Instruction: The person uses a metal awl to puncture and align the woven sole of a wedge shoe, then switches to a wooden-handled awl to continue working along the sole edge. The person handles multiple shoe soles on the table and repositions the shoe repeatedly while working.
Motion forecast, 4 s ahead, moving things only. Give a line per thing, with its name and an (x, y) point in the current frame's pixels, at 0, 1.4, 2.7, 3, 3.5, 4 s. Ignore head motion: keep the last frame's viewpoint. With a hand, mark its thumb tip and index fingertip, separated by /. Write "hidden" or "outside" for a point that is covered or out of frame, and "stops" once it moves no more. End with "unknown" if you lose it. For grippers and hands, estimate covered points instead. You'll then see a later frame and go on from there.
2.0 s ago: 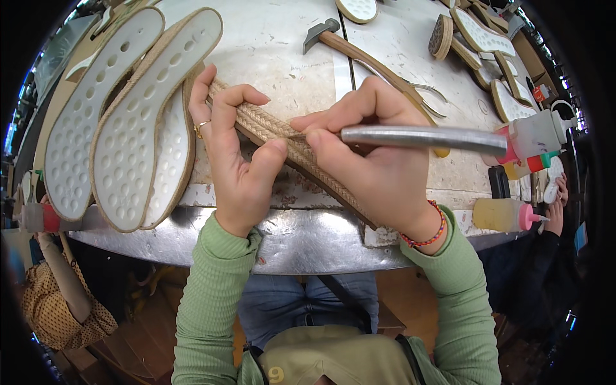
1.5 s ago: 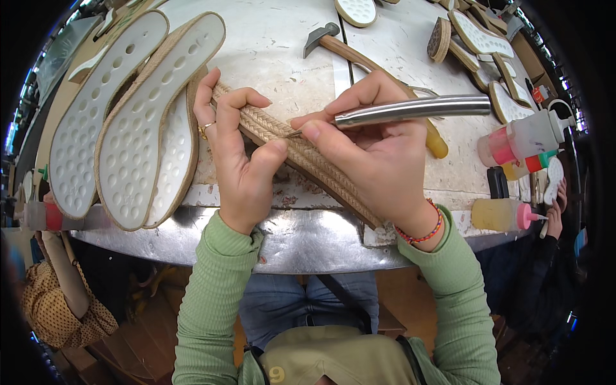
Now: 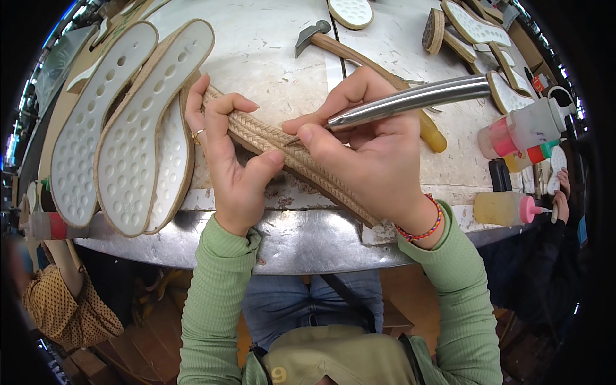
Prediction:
metal-handled awl: (395, 104) (402, 104) (410, 109) (388, 119) (379, 121) (378, 129)
left hand: (277, 151)/(248, 103) (286, 151)/(251, 106) (274, 157)/(249, 102) (264, 151)/(251, 101) (264, 145)/(254, 104) (259, 143)/(255, 104)
right hand: (304, 128)/(326, 120) (317, 130)/(332, 117) (321, 129)/(335, 127) (300, 133)/(315, 124) (288, 135)/(304, 125) (286, 130)/(305, 129)

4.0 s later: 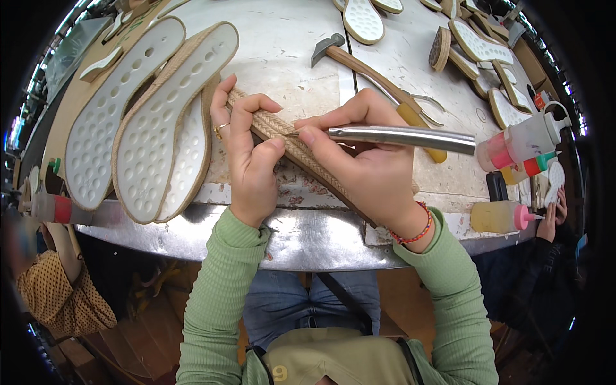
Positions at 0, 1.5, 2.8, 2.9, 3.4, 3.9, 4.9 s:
woven jute wedge shoe sole: (298, 153) (318, 164) (309, 154) stops
metal-handled awl: (387, 136) (416, 163) (425, 162) (424, 163) (425, 145) (415, 121) (418, 129)
left hand: (278, 143)/(277, 107) (303, 153)/(309, 125) (318, 155)/(308, 139) stops
right hand: (307, 132)/(323, 132) (346, 156)/(362, 153) (349, 154)/(368, 152) (349, 154)/(368, 152) (352, 147)/(367, 145) (343, 141)/(360, 131) (340, 147)/(359, 135)

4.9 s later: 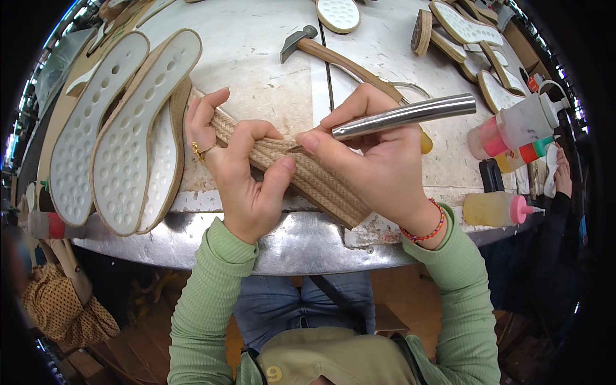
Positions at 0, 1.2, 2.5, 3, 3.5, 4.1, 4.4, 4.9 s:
woven jute wedge shoe sole: (277, 155) (290, 164) (289, 160) (288, 162) (288, 160) (285, 164) (288, 165) (287, 155)
metal-handled awl: (390, 119) (413, 141) (411, 141) (410, 151) (408, 143) (422, 125) (432, 140) (431, 172)
left hand: (285, 158)/(274, 139) (306, 162)/(300, 142) (300, 161)/(302, 147) (301, 161)/(304, 147) (301, 160)/(303, 146) (307, 146)/(299, 145) (309, 151)/(307, 135) (327, 168)/(325, 152)
right hand: (302, 147)/(323, 132) (338, 148)/(352, 145) (330, 153)/(347, 140) (331, 156)/(347, 146) (327, 154)/(344, 141) (349, 129)/(369, 128) (362, 143)/(376, 137) (360, 164)/(376, 162)

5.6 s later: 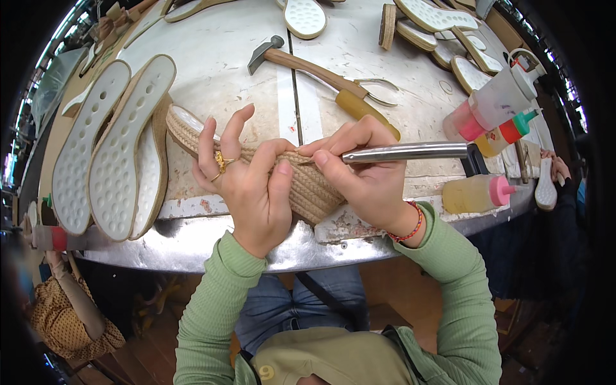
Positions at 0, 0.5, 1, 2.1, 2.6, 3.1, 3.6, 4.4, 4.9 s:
woven jute wedge shoe sole: (253, 158) (252, 158) (252, 157) (272, 161) stops
metal-handled awl: (393, 153) (392, 150) (388, 157) (416, 176) (413, 194) (416, 165) (412, 182) (408, 195) (403, 207)
left hand: (289, 167)/(289, 154) (290, 169)/(291, 156) (292, 168)/(294, 157) (314, 184)/(308, 156) (317, 179)/(311, 163) (317, 179)/(311, 165) (318, 177)/(312, 162) (313, 178)/(314, 167) (312, 177)/(312, 165)
right hand: (319, 153)/(330, 152) (316, 153)/(326, 152) (315, 158)/(330, 153) (346, 171)/(358, 165) (343, 178)/(352, 177) (347, 166)/(355, 166) (343, 169)/(353, 169) (344, 178)/(360, 180) (340, 176)/(354, 181)

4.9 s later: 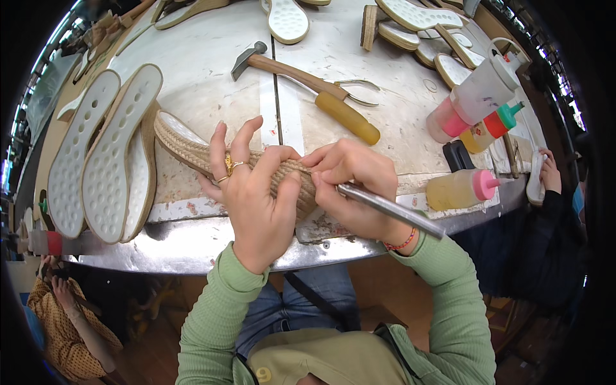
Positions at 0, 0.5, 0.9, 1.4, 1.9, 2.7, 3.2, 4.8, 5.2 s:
woven jute wedge shoe sole: (254, 161) (253, 164) (254, 163) (253, 162) (254, 163) (254, 163) (259, 174) (235, 189) (236, 183)
metal-handled awl: (381, 204) (403, 162) (399, 179) (394, 180) (398, 175) (395, 188) (390, 143) (320, 178) (330, 148)
left hand: (291, 177)/(292, 166) (297, 167)/(292, 166) (298, 180)/(290, 166) (297, 181)/(290, 165) (297, 178)/(288, 163) (297, 175)/(289, 163) (272, 198)/(272, 138) (216, 231)/(206, 206) (212, 213)/(206, 198)
right hand: (317, 176)/(331, 180) (336, 156)/(353, 154) (330, 172)/(347, 171) (324, 171)/(337, 173) (333, 170)/(344, 170) (329, 174)/(342, 180) (333, 137)/(345, 138) (256, 194)/(258, 186) (258, 171)/(268, 140)

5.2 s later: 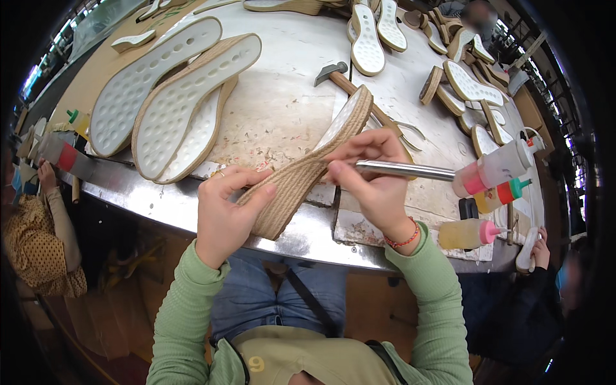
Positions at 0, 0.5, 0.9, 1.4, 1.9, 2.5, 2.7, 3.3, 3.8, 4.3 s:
woven jute wedge shoe sole: (306, 169) (315, 165) (314, 165) (319, 161) (324, 159) (320, 163) (314, 166) (308, 182) (394, 330) (410, 380)
metal-handled awl: (395, 168) (404, 168) (389, 163) (410, 142) (411, 146) (426, 132) (423, 129) (404, 184) (439, 346) outside
left hand: (269, 188)/(266, 174) (286, 183)/(293, 155) (292, 178)/(297, 162) (300, 171)/(303, 151) (314, 166)/(312, 152) (311, 152)/(306, 139) (273, 196)/(249, 143) (264, 245)/(243, 205) (263, 319)/(264, 298) (259, 175)/(263, 158)
right hand: (333, 167)/(349, 146) (342, 160)/(370, 134) (329, 166)/(351, 144) (352, 152)/(368, 136) (351, 152)/(364, 141) (386, 127)/(395, 121) (392, 120)/(397, 117) (391, 150)/(380, 146) (437, 315)/(454, 296) (435, 379)/(444, 374)

